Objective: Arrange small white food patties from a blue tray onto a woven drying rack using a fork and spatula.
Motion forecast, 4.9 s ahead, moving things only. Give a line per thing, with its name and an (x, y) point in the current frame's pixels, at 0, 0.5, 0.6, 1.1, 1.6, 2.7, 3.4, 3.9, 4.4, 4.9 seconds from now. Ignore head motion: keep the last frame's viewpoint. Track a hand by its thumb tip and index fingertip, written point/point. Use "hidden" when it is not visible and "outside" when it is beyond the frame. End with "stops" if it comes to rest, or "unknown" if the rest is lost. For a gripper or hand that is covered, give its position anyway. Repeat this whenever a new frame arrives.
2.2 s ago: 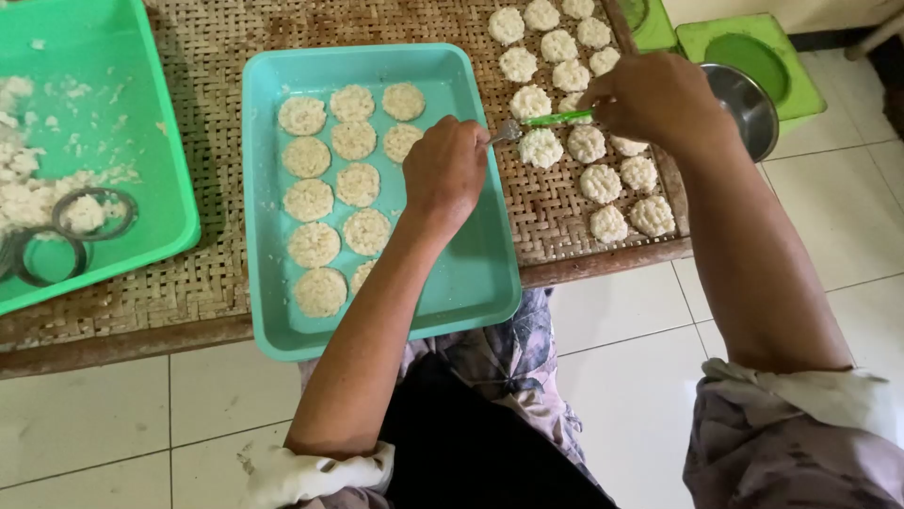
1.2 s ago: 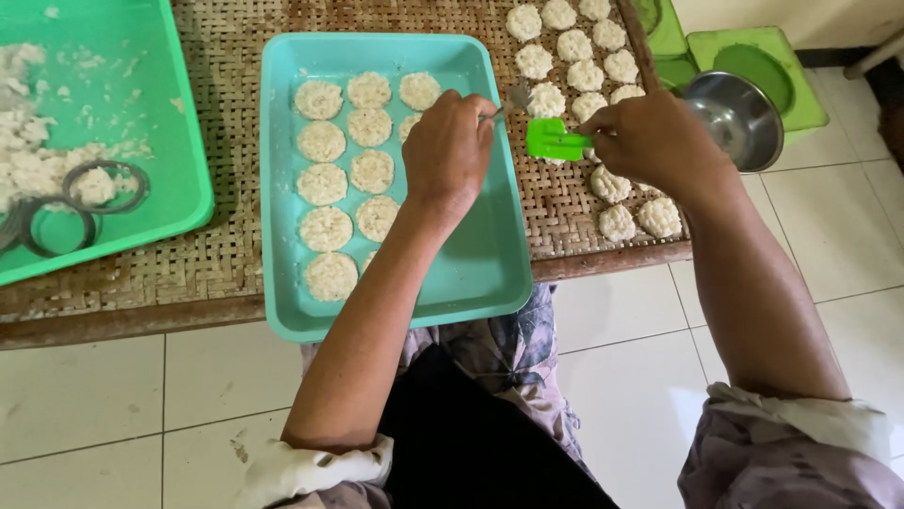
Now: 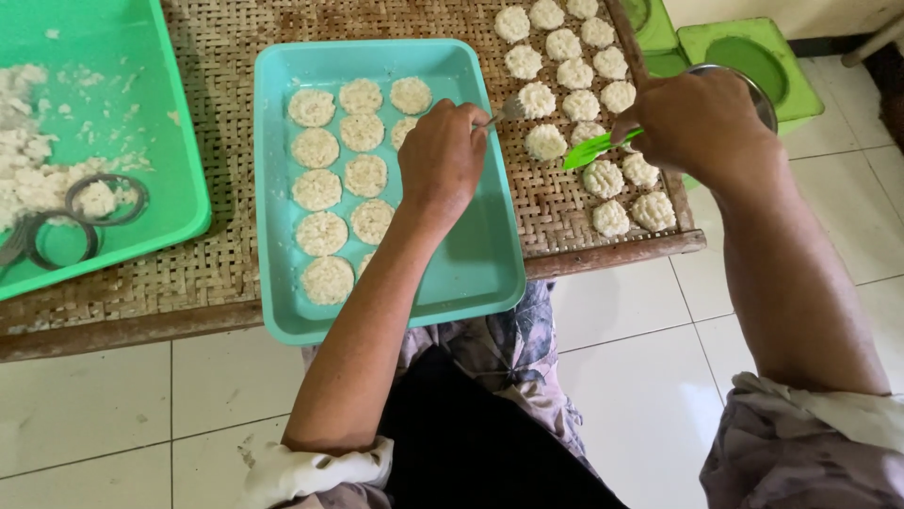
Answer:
metal fork: (497, 117) (497, 122) (497, 122) (485, 132) (334, 171) (300, 237) (305, 237) (310, 243) (323, 240) (323, 241)
green plastic spatula: (603, 144) (609, 110) (603, 112) (613, 147) (632, 122) (434, 177) (453, 150) (431, 152) (428, 113) (444, 123)
left hand: (478, 130)/(483, 127) (478, 133)/(484, 129) (478, 134)/(483, 132) (466, 147)/(469, 141) (323, 207)/(319, 184) (298, 268)/(291, 247) (305, 272)/(288, 246) (308, 267)/(302, 250) (322, 268)/(318, 247) (322, 267)/(317, 248)
right hand: (647, 131)/(625, 133) (654, 104)/(639, 104) (641, 103)/(623, 103) (643, 137)/(636, 139) (674, 142)/(663, 124) (463, 200)/(477, 194) (480, 147)/(498, 147) (480, 164)/(480, 157) (466, 103)/(463, 95) (491, 110)/(477, 103)

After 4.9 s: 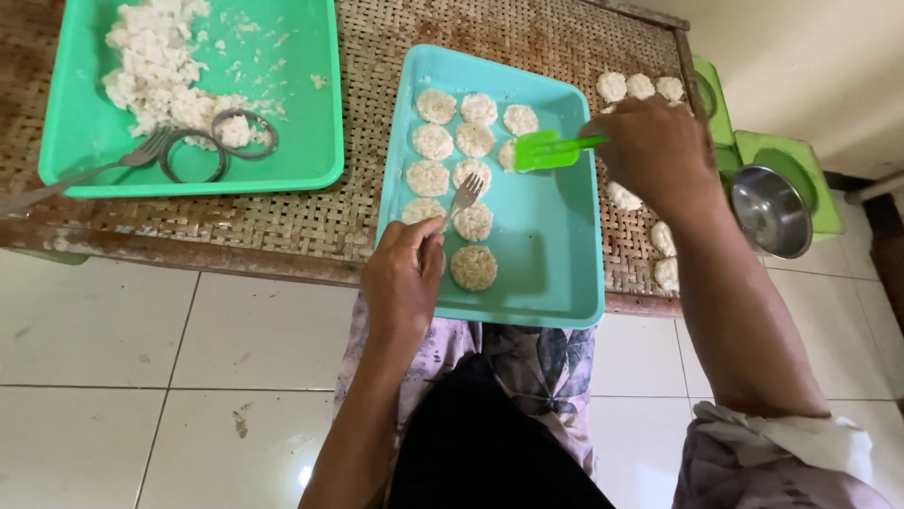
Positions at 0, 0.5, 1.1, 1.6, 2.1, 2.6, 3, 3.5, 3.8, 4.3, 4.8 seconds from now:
metal fork: (451, 215) (478, 152) (493, 141) (491, 139) (509, 148) (598, 215) (604, 239) (599, 238) (603, 235) (603, 229) (599, 237)
green plastic spatula: (564, 147) (564, 214) (567, 200) (537, 191) (559, 196) (622, 265) (630, 264) (632, 267) (636, 267) (638, 272) (646, 273)
small white patty: (510, 156) (510, 156) (510, 156) (508, 155) (531, 155) (612, 223) (616, 217) stops
left hand: (442, 237)/(443, 219) (461, 167)/(464, 158) (473, 151)/(474, 151) (462, 154)/(468, 157) (494, 166)/(494, 162) (576, 227)/(583, 218) (586, 244)/(588, 240) (577, 244)/(584, 239) (581, 241)/(586, 237) (586, 233)/(589, 228) (570, 246)/(575, 244)
right hand: (610, 145)/(596, 138) (590, 236)/(583, 230) (596, 217)/(587, 217) (572, 214)/(560, 216) (574, 230)/(569, 207) (628, 289)/(629, 274) (631, 285)/(632, 270) (639, 288)/(636, 273) (642, 290)/(641, 274) (647, 294)/(645, 281) (656, 294)/(652, 283)

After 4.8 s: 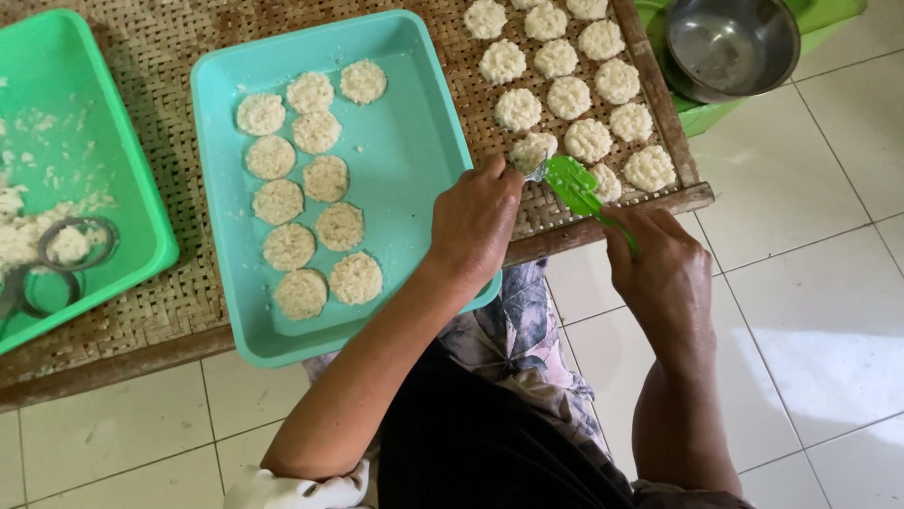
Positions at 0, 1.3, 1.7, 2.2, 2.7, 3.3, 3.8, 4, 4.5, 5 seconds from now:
metal fork: (531, 174) (473, 190) (464, 193) (463, 198) (471, 197) stops
green plastic spatula: (590, 205) (571, 153) (574, 152) (567, 157) (578, 180) (593, 172) (589, 168) (591, 183) (605, 174) (595, 157)
small white patty: (533, 151) (497, 184) stops
left hand: (501, 198)/(507, 193) (463, 223)/(460, 202) (456, 230)/(450, 205) (454, 234)/(451, 211) (462, 235)/(456, 207) (463, 236)/(460, 211) stops
right hand: (608, 227)/(602, 214) (619, 171)/(604, 154) (611, 162)/(602, 148) (606, 171)/(594, 148) (633, 191)/(614, 177) (645, 177)/(630, 167) (646, 181)/(631, 171) (652, 198)/(637, 188) (647, 194)/(634, 177) (643, 171)/(629, 158)

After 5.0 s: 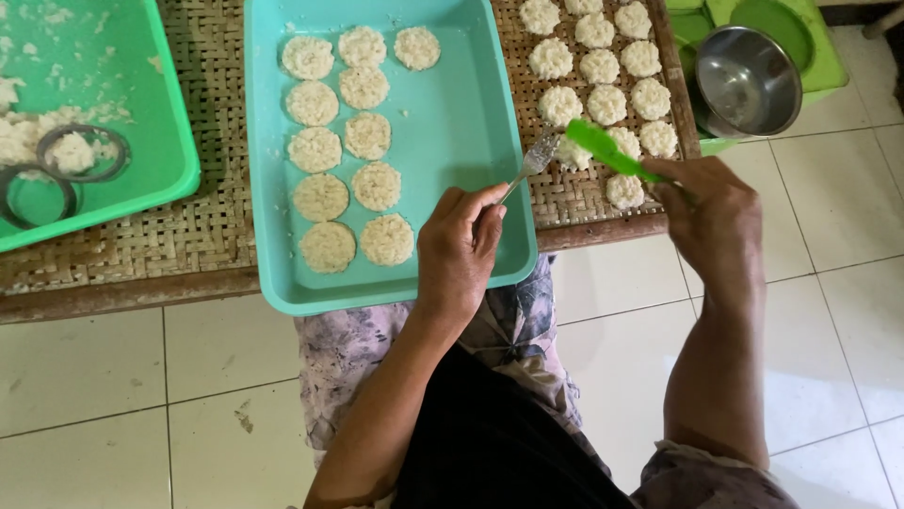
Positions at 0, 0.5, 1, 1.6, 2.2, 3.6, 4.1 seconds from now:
green plastic spatula: (619, 160) (635, 178) (641, 182) (628, 169) (611, 155) (588, 128) (615, 125)
right hand: (660, 177)/(650, 164) (680, 200)/(671, 185) (687, 200)/(677, 189) (669, 183)/(658, 172) (651, 165)/(638, 156) (645, 128)/(615, 113) (658, 113)/(643, 109)

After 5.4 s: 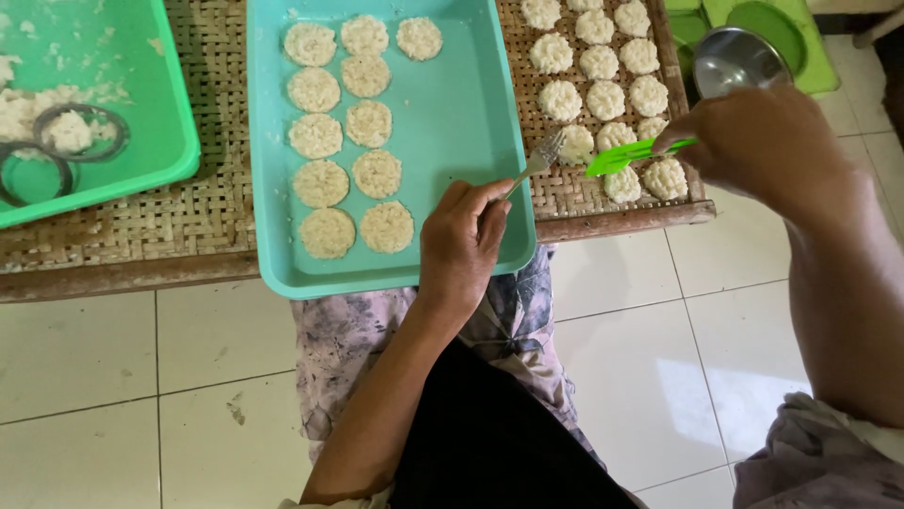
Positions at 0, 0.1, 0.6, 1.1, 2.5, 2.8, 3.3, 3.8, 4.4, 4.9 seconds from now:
metal fork: (524, 174) (524, 173) (525, 173) (525, 170) (526, 173) (526, 171) (511, 165) (295, 146) (295, 168) (294, 168)
green plastic spatula: (633, 151) (633, 149) (619, 148) (634, 141) (634, 164) (639, 158) (644, 154) (642, 109) (454, 116) (468, 24)
left hand: (506, 208)/(508, 185) (506, 208)/(509, 185) (505, 207)/(507, 186) (505, 206)/(506, 181) (507, 207)/(508, 181) (506, 206)/(508, 178) (491, 196)/(493, 174) (295, 178)/(286, 149) (293, 196)/(286, 169) (295, 199)/(288, 172)
right hand: (693, 152)/(667, 143) (686, 144)/(665, 137) (664, 134)/(655, 130) (681, 135)/(668, 125) (670, 169)/(662, 162) (675, 166)/(666, 156) (683, 160)/(677, 153) (675, 159)/(681, 113) (478, 139)/(478, 128) (504, 41)/(503, 42)

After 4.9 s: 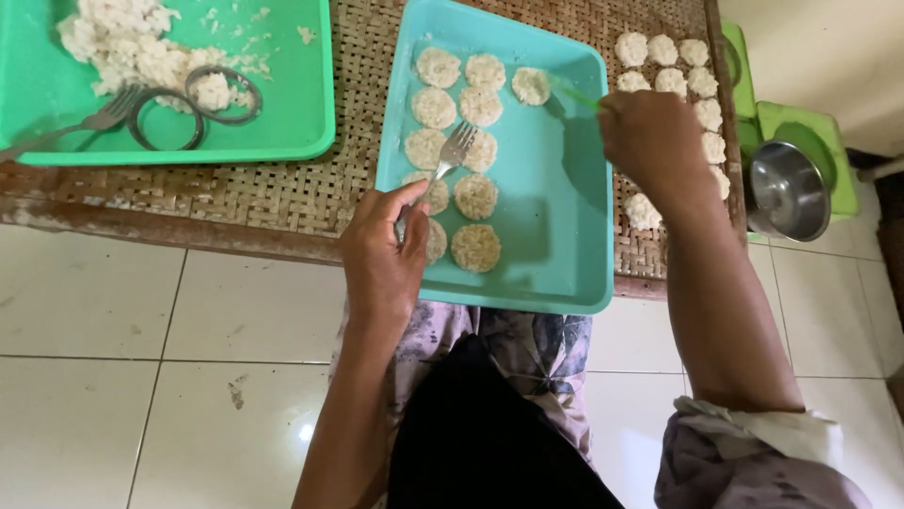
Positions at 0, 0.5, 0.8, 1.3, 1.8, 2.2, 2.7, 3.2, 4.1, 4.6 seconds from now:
metal fork: (434, 180) (437, 182) (435, 181) (434, 181) (440, 186) (456, 184) (634, 268) (636, 284) (627, 286) (633, 277)
green plastic spatula: (581, 98) (586, 150) (573, 140) (557, 112) (554, 114) (643, 130) (670, 313) (686, 308) (701, 319) (702, 324)
small white patty: (531, 86) (531, 86) (531, 86) (541, 81) (540, 70) (630, 60) (664, 257) (667, 255) (660, 259) (659, 257)
left hand: (425, 206)/(429, 182) (420, 211)/(426, 186) (419, 210)/(424, 185) (420, 209)/(424, 183) (424, 216)/(427, 191) (441, 215)/(445, 192) (605, 278)/(621, 261) (610, 295)/(625, 283) (598, 296)/(612, 282) (610, 280)/(621, 272)
right hand: (611, 117)/(605, 118) (622, 164)/(609, 154) (602, 155)/(589, 150) (579, 126)/(574, 125) (565, 145)/(563, 120) (645, 174)/(648, 144) (675, 343)/(678, 326) (693, 341)/(690, 320) (723, 354)/(716, 334) (726, 354)/(723, 338)

